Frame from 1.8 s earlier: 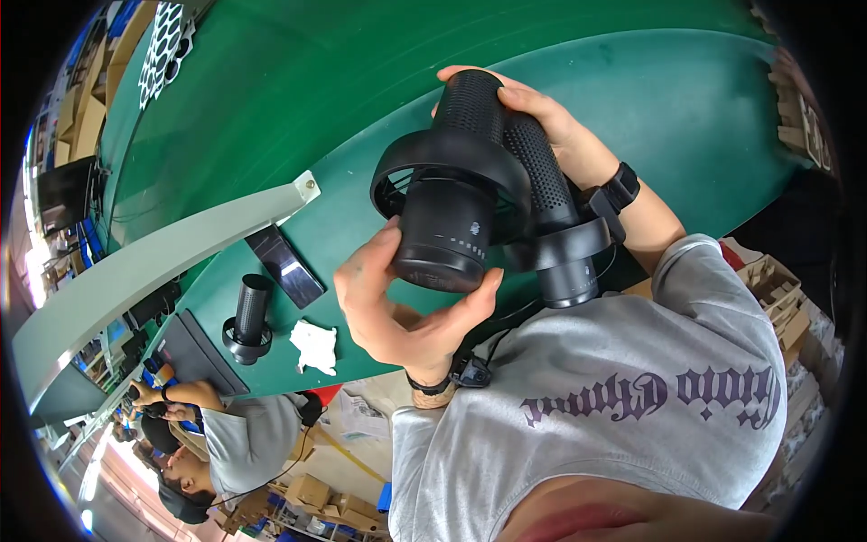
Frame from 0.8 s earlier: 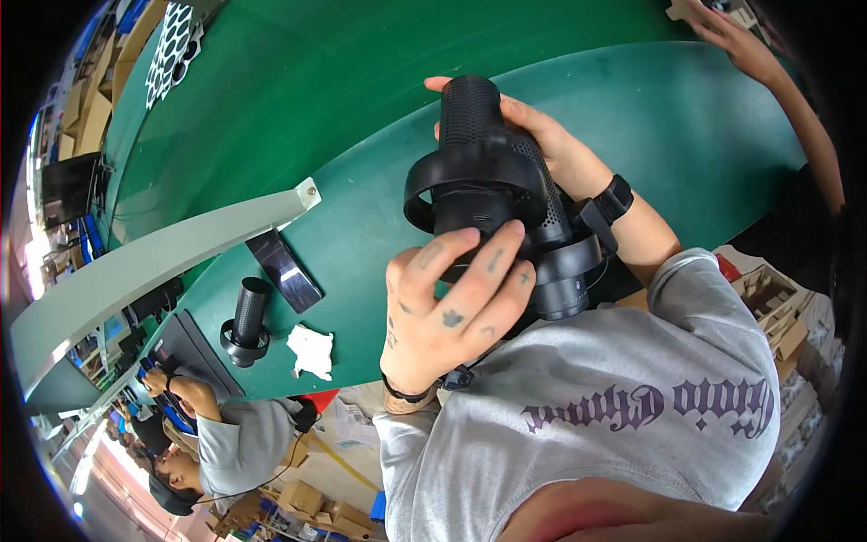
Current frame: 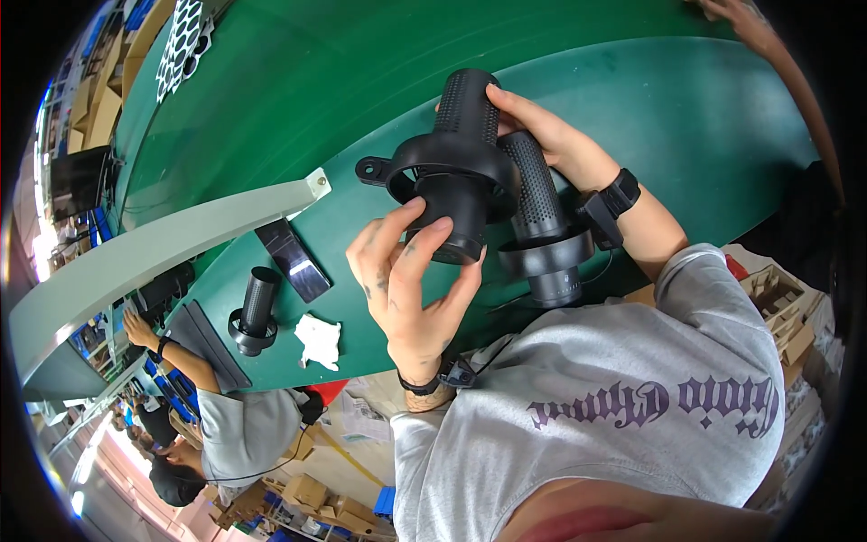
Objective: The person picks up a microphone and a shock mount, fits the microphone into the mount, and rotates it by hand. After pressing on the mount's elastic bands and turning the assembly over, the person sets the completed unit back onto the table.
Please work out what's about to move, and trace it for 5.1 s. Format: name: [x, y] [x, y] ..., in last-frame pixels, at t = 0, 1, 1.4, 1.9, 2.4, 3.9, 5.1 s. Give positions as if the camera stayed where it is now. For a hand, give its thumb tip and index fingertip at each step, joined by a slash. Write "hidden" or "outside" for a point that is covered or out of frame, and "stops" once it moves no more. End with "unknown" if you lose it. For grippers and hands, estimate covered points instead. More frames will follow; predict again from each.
black microphone with shock mount: [455, 168] [533, 95] [520, 33] [501, 32] [496, 46] [689, 53] [689, 53]
black microphone with shock mount: [540, 228] [582, 200] [527, 186] [543, 192] [538, 191] [722, 136] hidden
left hand: [468, 250]/[441, 221] [509, 258]/[504, 255] [538, 253]/[466, 219] [532, 280]/[559, 281] [537, 295]/[547, 307] [496, 202]/[518, 195] [542, 148]/[544, 153]
right hand: [483, 86]/[445, 107] [609, 32]/[541, 5] [595, 48]/[535, 56] [596, 50]/[527, 57] [582, 62]/[518, 70] [762, 104]/[773, 89] [187, 214]/[163, 235]

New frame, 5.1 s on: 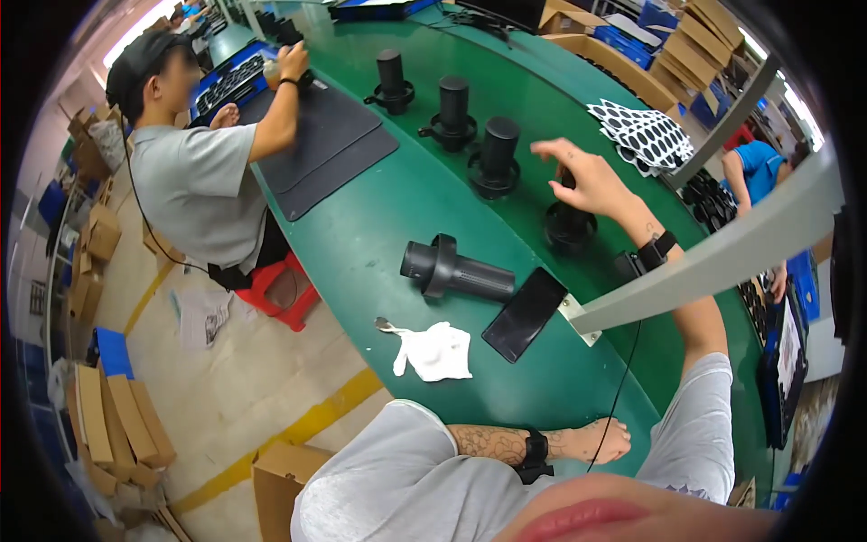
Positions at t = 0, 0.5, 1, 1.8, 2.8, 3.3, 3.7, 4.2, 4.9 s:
black microphone with shock mount: [569, 217] [579, 234] [662, 438] [573, 512] [570, 523] [589, 470] [601, 477] [603, 474] [595, 481]
black microphone with shock mount: [496, 160] [524, 172] [713, 361] [626, 472] [622, 478] [673, 445] [675, 444] [670, 432] [665, 442]
left hand: [612, 455]/[610, 457] [614, 455]/[610, 454] [601, 452]/[602, 454] [603, 503]/[642, 488] [588, 520]/[591, 524] [605, 491]/[636, 450] [597, 505]/[629, 469] [597, 501]/[625, 490] [578, 516]/[591, 520]
right hand: [561, 187]/[547, 153] [541, 180]/[531, 144] [726, 398]/[732, 381] [658, 470]/[649, 430] [666, 476]/[646, 426] [663, 471]/[661, 447] [665, 475]/[656, 452] [667, 468]/[657, 443] [666, 469]/[657, 439]

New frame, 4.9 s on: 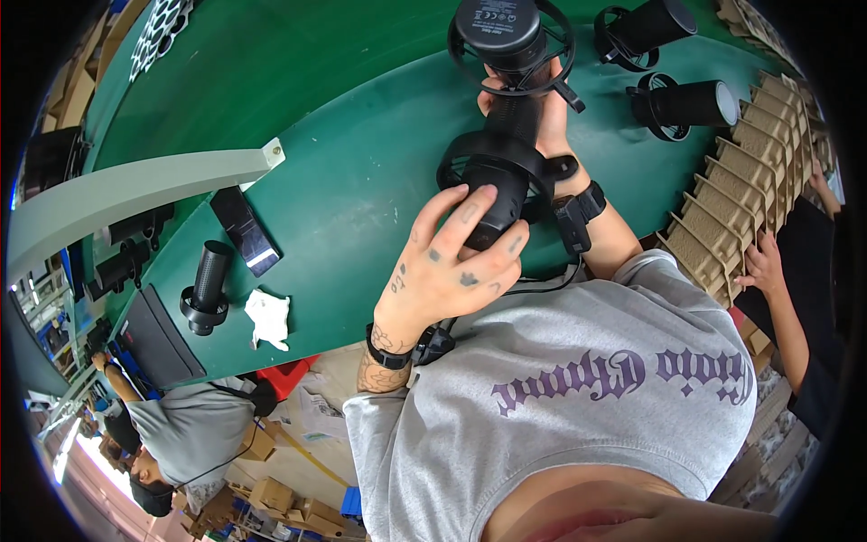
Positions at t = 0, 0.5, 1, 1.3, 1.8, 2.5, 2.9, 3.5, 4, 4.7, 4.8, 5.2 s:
black microphone with shock mount: [500, 173] [487, 177] [609, 130] [602, 110] [604, 110] [621, 99] [632, 105] [643, 96] stops
black microphone with shock mount: [509, 43] [502, 64] [586, 35] [559, 25] [573, 24] stops
black microphone with shock mount: [159, 186] [159, 186] [159, 186] [159, 186] [159, 186] [159, 186] [159, 186] [159, 186] [246, 88] [268, 51] [292, 36] [505, 94]
black microphone with shock mount: [134, 238] [134, 238] [134, 238] [134, 238] [134, 238] [134, 238] [134, 238] [134, 238] [134, 238] [195, 127] [206, 89] outside
left hand: [500, 255]/[513, 248] [490, 242]/[500, 237] [414, 157]/[426, 159] [420, 158]/[429, 158] [420, 158]/[429, 159] [416, 159]/[425, 159] [423, 159]/[431, 159] [441, 139]/[441, 141] [482, 124]/[476, 127] [479, 131]/[477, 130] [469, 134]/[470, 135] [397, 134]/[402, 123]
right hand: [561, 56]/[495, 54] [574, 60]/[524, 47] [585, 34]/outside [562, 16]/outside [574, 14]/outside [663, 41]/[663, 22] [675, 56]/[675, 38] [215, 22]/[206, 8] [155, 177]/[136, 181] [146, 162]/[123, 181] [157, 122]/[133, 130] outside

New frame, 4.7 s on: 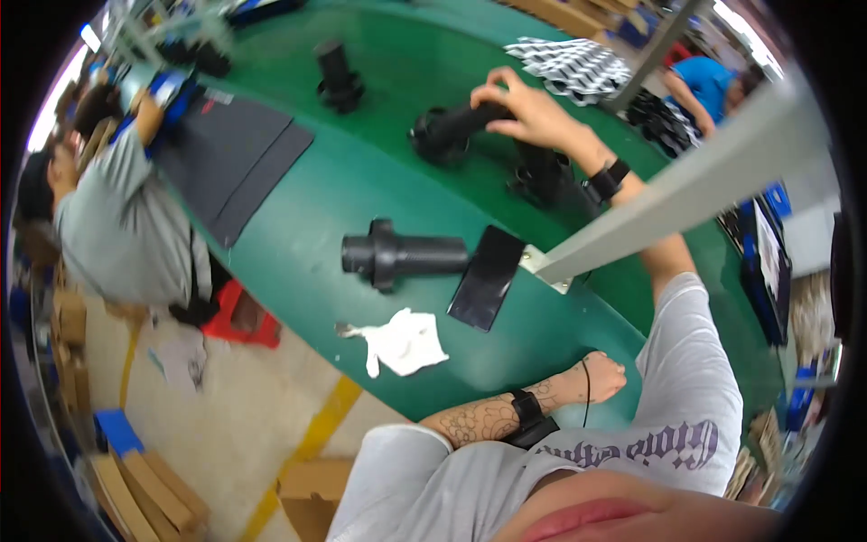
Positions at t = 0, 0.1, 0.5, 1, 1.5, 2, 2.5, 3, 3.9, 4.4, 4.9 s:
black microphone with shock mount: [539, 175] [575, 194] [652, 395] [620, 432] [628, 441] [634, 447] [622, 449] [632, 463] [596, 467] [630, 480] [639, 469]
black microphone with shock mount: [451, 131] [508, 132] [702, 291] [641, 361] [647, 389] [648, 393] [647, 411] [646, 409] [627, 422] [626, 425] [627, 454]
left hand: [610, 390]/[607, 388] [606, 387]/[604, 388] [596, 355]/[601, 352] [628, 370]/[637, 327] [623, 427]/[652, 405] [615, 439]/[647, 422] [651, 396]/[639, 389] [647, 389]/[627, 397] [632, 423]/[610, 428] [612, 392]/[603, 412] [614, 422]/[600, 449]
right hand: [497, 130]/[478, 104] [549, 145]/[544, 118] [704, 338]/[713, 314] [657, 373]/[652, 339] [664, 374]/[649, 340] [667, 378]/[651, 342] [660, 370]/[643, 355] [665, 371]/[642, 364] [635, 369]/[611, 353] [648, 377]/[619, 363] [651, 398]/[611, 388]

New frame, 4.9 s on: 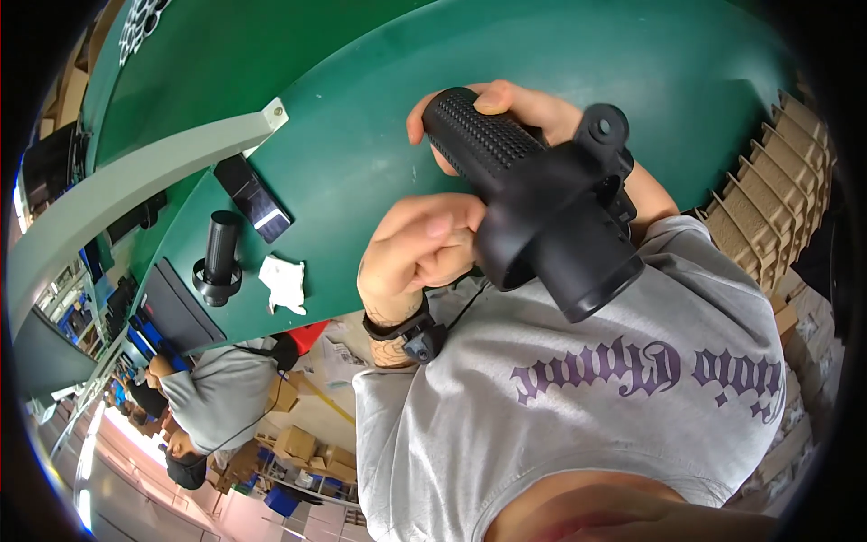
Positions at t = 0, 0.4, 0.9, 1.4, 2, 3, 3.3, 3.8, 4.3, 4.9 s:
black microphone with shock mount: [571, 226] [567, 208] [559, 183] hidden hidden [560, 253] [534, 217] [534, 206] [547, 211] [505, 185]
black microphone with shock mount: [535, 206] [533, 190] [498, 208] [525, 248] [505, 270] [511, 260] [463, 130] [455, 133] [465, 138] [421, 170]
left hand: [422, 206]/[481, 227] [409, 212]/[475, 209] [407, 225]/[453, 221] [488, 349]/[493, 301] [465, 345]/[490, 328] [444, 283]/[480, 277] [420, 233]/[338, 168] [487, 217]/[444, 188] [499, 237]/[523, 231] [445, 219]/[430, 211]
right hand: [470, 96]/[416, 135] [472, 80]/[406, 114] [500, 86]/[412, 87] [581, 246]/[418, 155] [536, 273]/[383, 207] [549, 227]/[428, 167] [499, 51]/[432, 30] [491, 44]/[410, 27] [494, 31]/[408, 41] [459, 36]/[416, 44]

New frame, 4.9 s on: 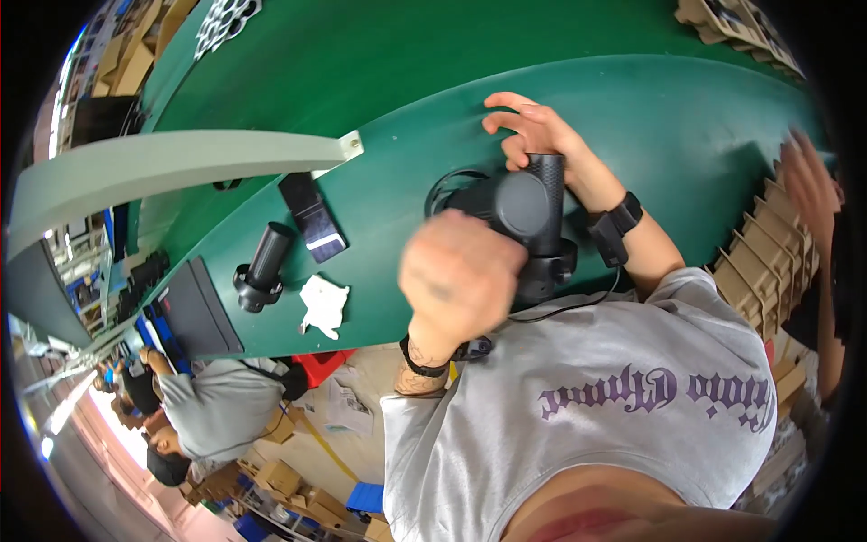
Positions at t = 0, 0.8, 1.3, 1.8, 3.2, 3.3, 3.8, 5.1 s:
black microphone with shock mount: [545, 237] [562, 265] [591, 278] [710, 155] [520, 231] [522, 237] [524, 251] [557, 262]
black microphone with shock mount: [488, 210] [434, 230] [495, 247] [655, 76] [656, 84] [656, 84] [656, 84] hidden
left hand: [499, 256]/[491, 245] [404, 238]/[395, 270] [439, 349]/[409, 330] [422, 248]/[427, 248] [534, 289]/[469, 263] [534, 290]/[477, 270] [541, 314]/[493, 256] [538, 327]/[500, 281]
right hand: [521, 105]/[482, 107] [589, 167]/[469, 148] [585, 179]/[499, 145] [664, 81]/[671, 37] [588, 65]/[536, 69] [558, 71]/[509, 96] [531, 94]/[508, 136] [487, 132]/[507, 154]

